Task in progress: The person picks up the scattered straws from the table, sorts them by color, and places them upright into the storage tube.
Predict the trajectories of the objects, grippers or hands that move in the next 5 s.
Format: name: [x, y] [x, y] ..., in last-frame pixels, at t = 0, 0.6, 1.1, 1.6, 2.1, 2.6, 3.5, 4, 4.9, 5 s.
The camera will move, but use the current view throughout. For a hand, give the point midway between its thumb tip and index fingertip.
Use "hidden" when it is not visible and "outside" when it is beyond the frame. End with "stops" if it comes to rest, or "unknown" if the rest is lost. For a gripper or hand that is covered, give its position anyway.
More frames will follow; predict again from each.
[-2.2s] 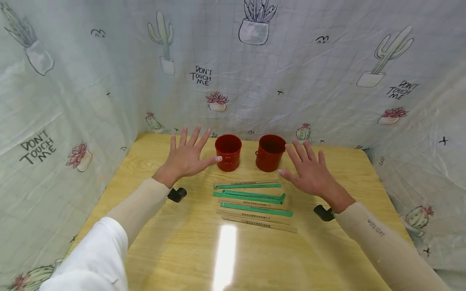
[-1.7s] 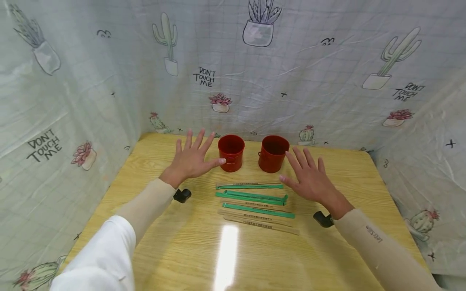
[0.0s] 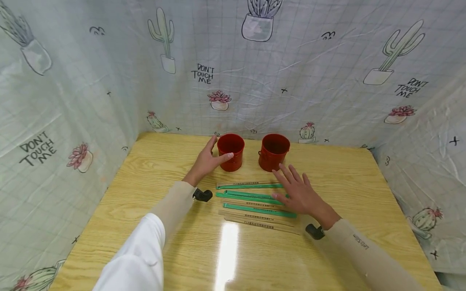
right hand: [272, 183] [271, 183] [267, 182] [266, 180] [263, 180] [260, 182] [266, 184] [265, 187] [268, 186] [269, 185]

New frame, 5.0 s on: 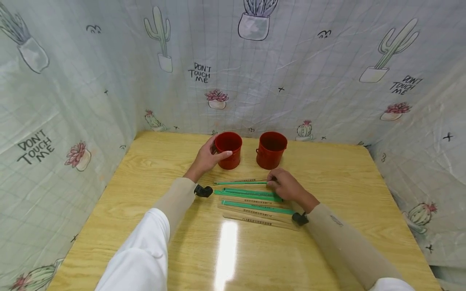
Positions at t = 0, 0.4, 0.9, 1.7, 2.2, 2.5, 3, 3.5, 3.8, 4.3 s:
green wrapped straw: [249, 183] [250, 175] [253, 147] [243, 110] [233, 106] [227, 115] [218, 129] [215, 146] stops
right hand: [267, 183] [271, 180] [262, 166] [241, 137] [231, 132] [226, 137] [224, 144] [233, 143] [244, 151] [259, 170]

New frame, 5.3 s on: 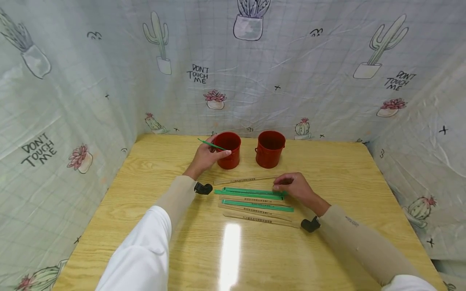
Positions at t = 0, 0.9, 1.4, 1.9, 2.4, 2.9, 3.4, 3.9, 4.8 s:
green wrapped straw: [253, 191] [254, 190] [253, 191] [254, 189] [253, 168] [252, 145] [247, 130] [237, 121] [224, 119]
right hand: [272, 185] [270, 192] [268, 194] [270, 193] [269, 183] [264, 167] [249, 150] [239, 141] [226, 137]

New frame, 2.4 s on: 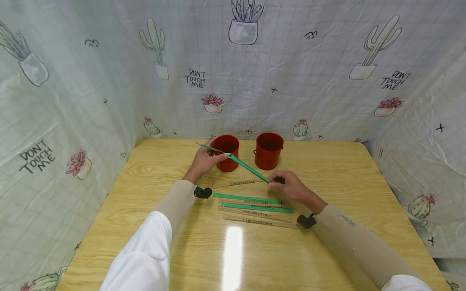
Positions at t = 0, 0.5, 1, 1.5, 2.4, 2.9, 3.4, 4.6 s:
green wrapped straw: [252, 171] [250, 147] [245, 133] [234, 124] [222, 123] [220, 124] [217, 142] [213, 148]
right hand: [268, 184] [262, 169] [248, 153] [237, 144] [225, 140] [223, 142] [223, 145] [255, 167]

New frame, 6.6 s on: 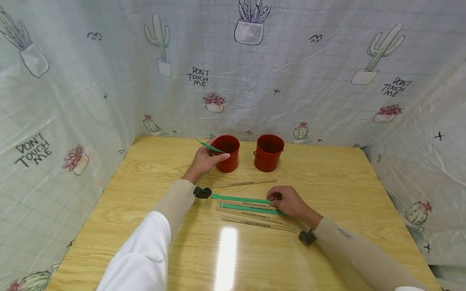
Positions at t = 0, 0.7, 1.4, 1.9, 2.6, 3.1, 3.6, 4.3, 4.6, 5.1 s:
green wrapped straw: [246, 200] [249, 191] [251, 148] [253, 134] [240, 113] [236, 110] [228, 119] [220, 136] [213, 147] [212, 146]
right hand: [267, 203] [269, 198] [263, 176] [253, 164] [239, 145] [232, 140] [227, 143] [223, 151] [225, 150] [237, 159]

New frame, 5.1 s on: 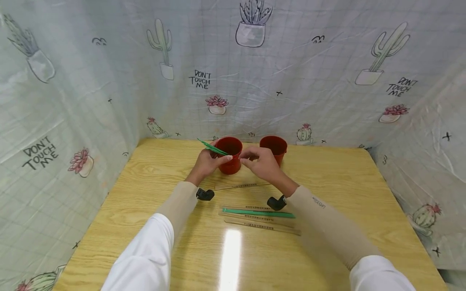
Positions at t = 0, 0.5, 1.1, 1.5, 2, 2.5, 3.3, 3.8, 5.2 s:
green wrapped straw: [258, 213] [258, 213] [258, 213] [259, 214] [258, 211] [259, 215] [265, 194] [266, 170] [239, 119]
brown paper-wrapped straw: [256, 208] [256, 208] [256, 208] [256, 202] [258, 195] stops
right hand: [239, 160] [262, 183] [280, 208] [281, 213] [280, 215] [281, 216] [282, 209] [272, 192] [237, 146]

